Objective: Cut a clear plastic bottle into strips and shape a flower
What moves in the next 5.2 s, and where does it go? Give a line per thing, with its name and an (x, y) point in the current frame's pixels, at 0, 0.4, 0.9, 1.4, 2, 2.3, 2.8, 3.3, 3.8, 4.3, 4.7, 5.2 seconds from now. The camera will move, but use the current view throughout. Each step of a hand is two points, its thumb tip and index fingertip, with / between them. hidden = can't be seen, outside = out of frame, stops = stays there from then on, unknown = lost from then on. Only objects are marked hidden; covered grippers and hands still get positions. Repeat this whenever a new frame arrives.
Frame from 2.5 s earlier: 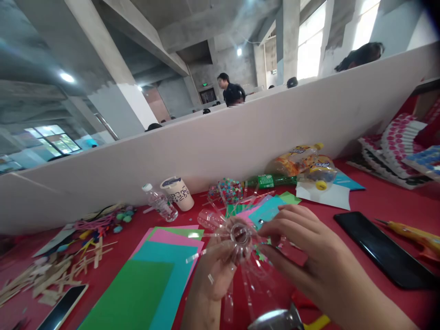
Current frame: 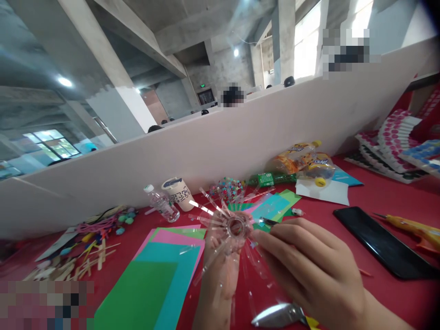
left hand: (243, 237)/(233, 215) (241, 233)/(233, 215) (240, 233)/(229, 212) (246, 236)/(236, 212) (243, 232)/(235, 215) (248, 232)/(236, 220) stops
right hand: (273, 248)/(259, 240) (266, 243)/(253, 230) (263, 244)/(254, 238) (270, 243)/(256, 241) (266, 243)/(260, 238) (266, 232)/(265, 240) (270, 235)/(258, 232) (265, 236)/(252, 233) (264, 241)/(256, 249) (265, 238)/(257, 235) (267, 237)/(261, 236) (265, 236)/(258, 234)

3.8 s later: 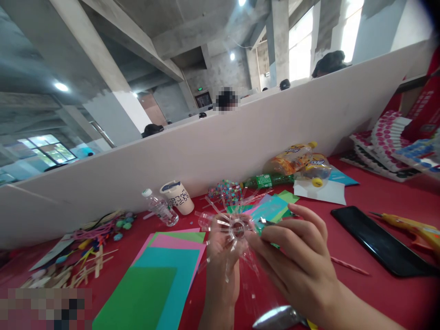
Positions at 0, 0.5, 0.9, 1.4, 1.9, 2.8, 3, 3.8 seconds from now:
right hand: (263, 243)/(254, 251) (263, 240)/(255, 237) (265, 239)/(259, 238) (263, 238)/(256, 236) (262, 236)/(254, 230) (270, 245)/(263, 254) (267, 242)/(262, 239) (274, 235)/(258, 243)

